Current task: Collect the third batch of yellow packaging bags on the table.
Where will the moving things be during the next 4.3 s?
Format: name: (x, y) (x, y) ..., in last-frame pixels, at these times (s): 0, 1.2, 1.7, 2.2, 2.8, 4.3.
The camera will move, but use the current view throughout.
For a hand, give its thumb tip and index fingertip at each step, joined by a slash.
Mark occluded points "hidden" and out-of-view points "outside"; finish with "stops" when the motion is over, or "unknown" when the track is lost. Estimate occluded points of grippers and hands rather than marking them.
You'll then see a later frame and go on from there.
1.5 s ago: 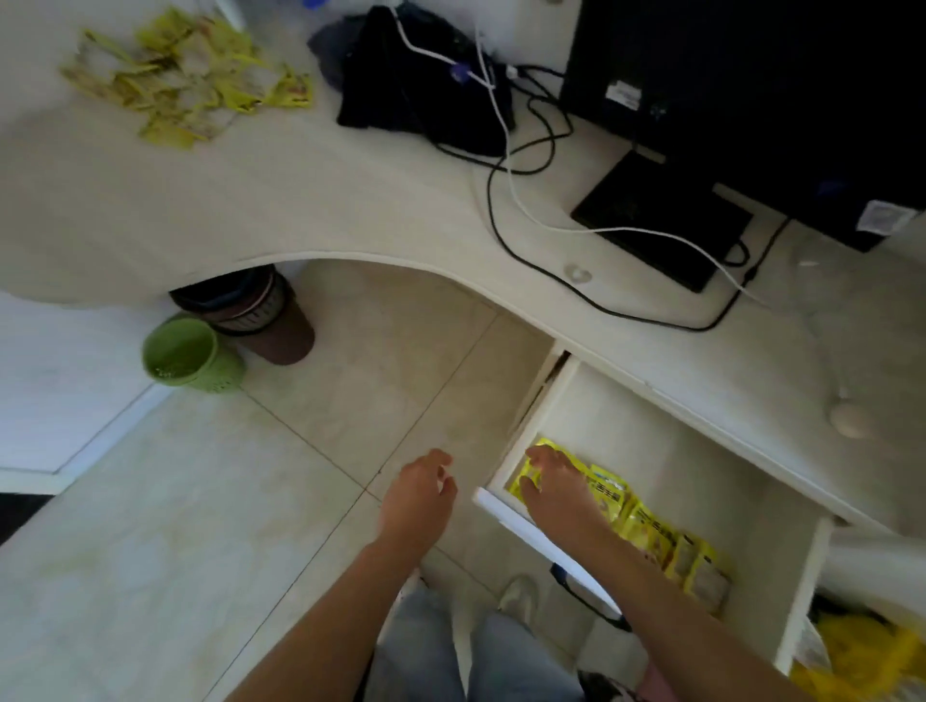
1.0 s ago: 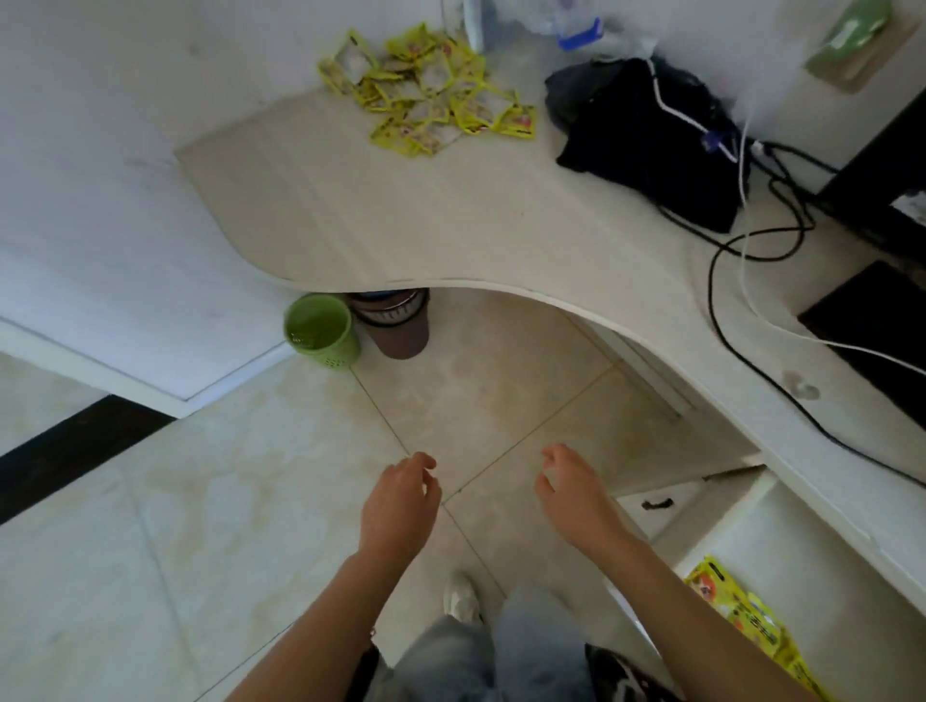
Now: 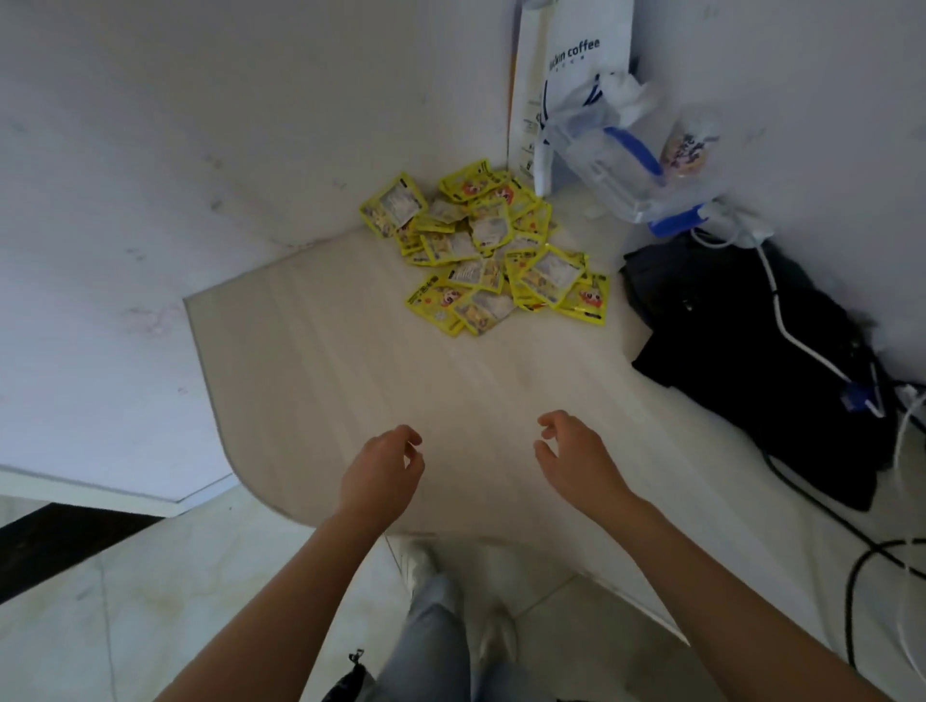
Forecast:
bunch of yellow packets: (435, 302) (435, 302) (446, 309) (423, 310) (451, 252) (456, 264)
bunch of yellow packets: (548, 275) (548, 275) (541, 284) (552, 291) (539, 270) (533, 291)
left hand: (415, 448)/(418, 438) (440, 306)/(462, 277) (437, 324)/(450, 291) (423, 311)/(418, 301) (449, 259)/(443, 244) (446, 276)/(437, 268)
right hand: (538, 436)/(540, 417) (564, 273)/(529, 241) (564, 284)/(542, 265) (569, 291)/(547, 269) (540, 267)/(550, 267) (539, 289)/(551, 286)

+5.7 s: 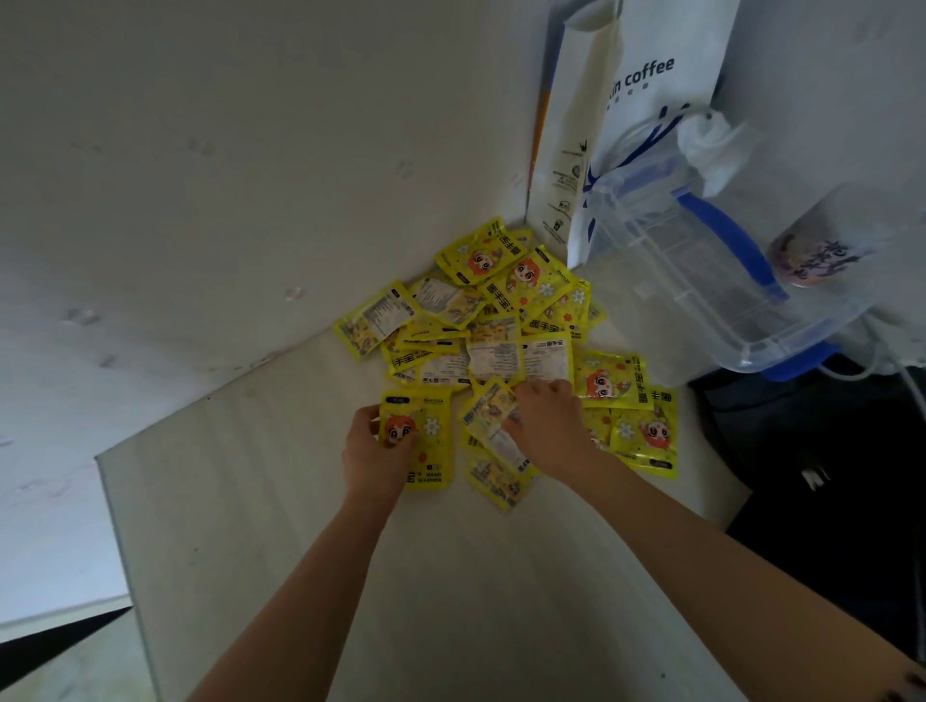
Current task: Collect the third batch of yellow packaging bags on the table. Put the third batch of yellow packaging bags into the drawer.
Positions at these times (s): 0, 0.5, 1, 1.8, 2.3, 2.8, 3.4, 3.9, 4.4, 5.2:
bunch of yellow packets: (417, 437) (412, 492) (442, 619) outside outside outside outside outside outside outside
bunch of yellow packets: (499, 427) (517, 465) (582, 593) outside outside hidden outside outside outside outside
left hand: (414, 431)/(391, 407) (409, 484)/(387, 464) (439, 604)/(421, 580) outside outside outside outside outside outside outside
right hand: (505, 416)/(520, 393) (521, 449)/(534, 437) (584, 577)/(597, 555) outside outside outside outside outside outside outside

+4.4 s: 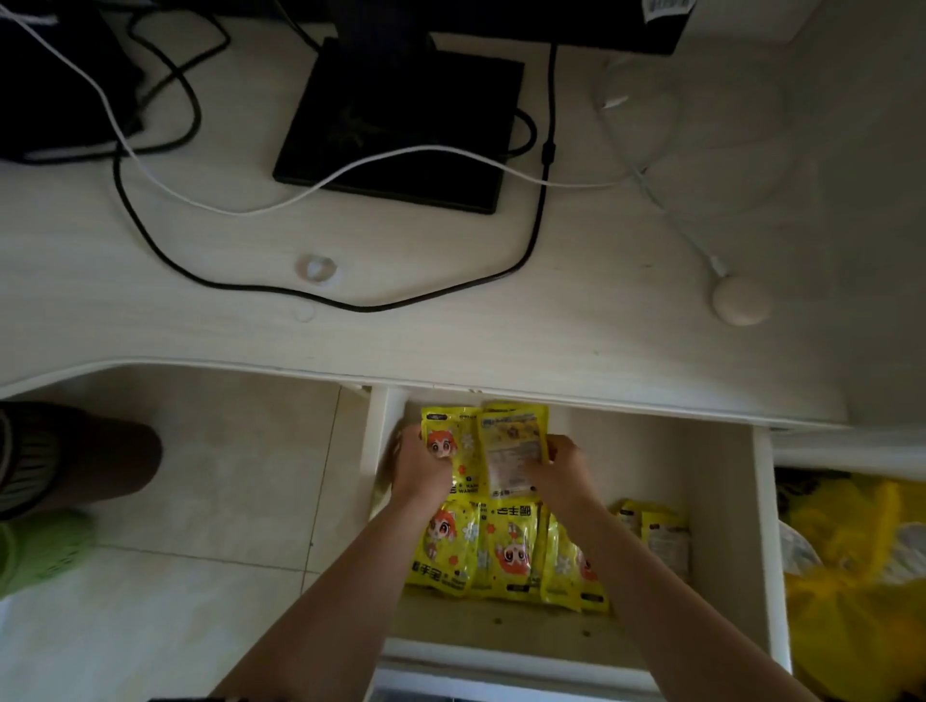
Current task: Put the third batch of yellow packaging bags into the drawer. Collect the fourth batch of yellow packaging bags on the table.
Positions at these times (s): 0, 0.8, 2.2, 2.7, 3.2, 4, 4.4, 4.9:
bunch of yellow packets: (451, 447) (403, 515) hidden hidden hidden hidden hidden hidden
bunch of yellow packets: (512, 449) (489, 507) hidden hidden hidden hidden hidden hidden
left hand: (444, 460)/(433, 439) (263, 626)/(271, 588) outside outside outside outside outside outside
right hand: (531, 465)/(529, 449) (437, 554)/(435, 514) outside outside outside outside outside outside

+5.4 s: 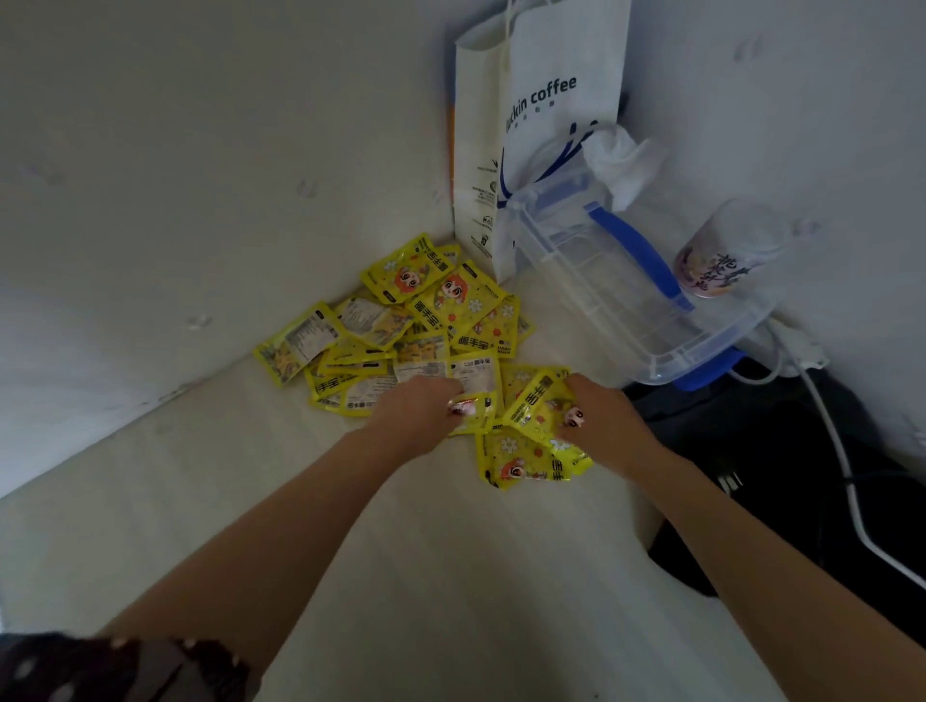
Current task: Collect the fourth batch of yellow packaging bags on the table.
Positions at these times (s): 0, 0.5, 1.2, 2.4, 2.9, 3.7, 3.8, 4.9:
bunch of yellow packets: (466, 412) (471, 401) (469, 409) (463, 394) (495, 402) (484, 455) (477, 485) outside
bunch of yellow packets: (547, 414) (518, 406) (530, 419) (520, 480) (558, 491) (580, 509) (590, 529) outside
left hand: (468, 403)/(454, 400) (483, 384)/(482, 356) (467, 404)/(463, 387) (467, 385)/(433, 373) (495, 393)/(477, 399) (485, 454)/(455, 439) (474, 490)/(446, 469) outside
right hand: (551, 429)/(561, 394) (542, 406)/(527, 379) (549, 417)/(545, 389) (533, 487)/(522, 440) (558, 499)/(570, 463) (574, 512)/(589, 484) (582, 535)/(598, 504) outside

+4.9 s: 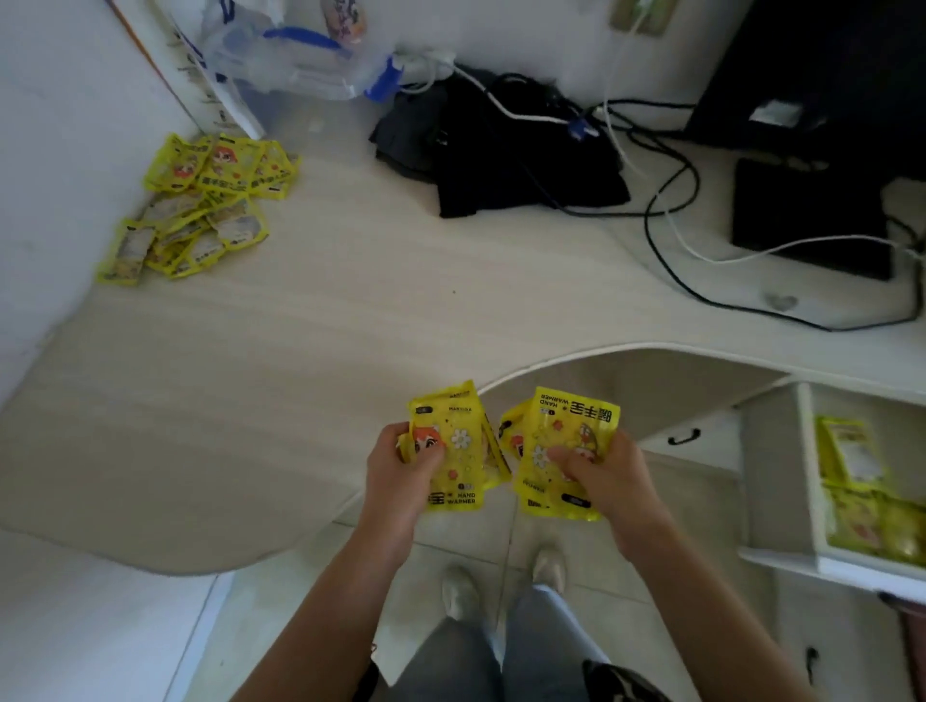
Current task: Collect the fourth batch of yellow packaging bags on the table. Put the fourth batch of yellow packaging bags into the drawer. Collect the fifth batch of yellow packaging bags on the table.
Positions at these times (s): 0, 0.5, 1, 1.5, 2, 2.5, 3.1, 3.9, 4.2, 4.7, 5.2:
bunch of yellow packets: (453, 449) (666, 560) outside outside outside (912, 473) (900, 465) (900, 464) (900, 464) (900, 464) hidden
bunch of yellow packets: (564, 453) (812, 635) outside outside outside outside outside outside outside outside hidden
left hand: (439, 446)/(433, 429) (671, 563)/(662, 535) outside outside outside/(923, 464) outside/(900, 440) outside/(901, 442) outside outside/(915, 513) (767, 663)/(734, 630) outside/(530, 690)
right hand: (548, 452)/(557, 441) (800, 632)/(814, 611) outside outside outside outside outside outside outside (825, 582)/(779, 546) (636, 589)/(600, 558)

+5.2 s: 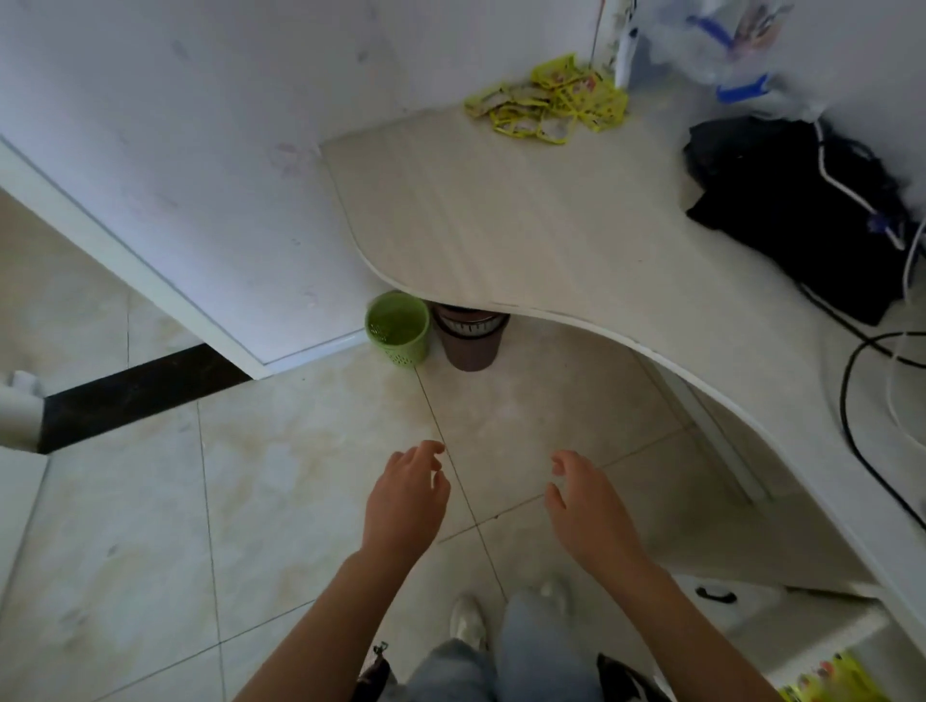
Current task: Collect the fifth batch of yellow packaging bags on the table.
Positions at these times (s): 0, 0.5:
left hand: (442, 464)/(443, 440) (462, 316)/(461, 300)
right hand: (553, 477)/(552, 449) (563, 310)/(562, 294)

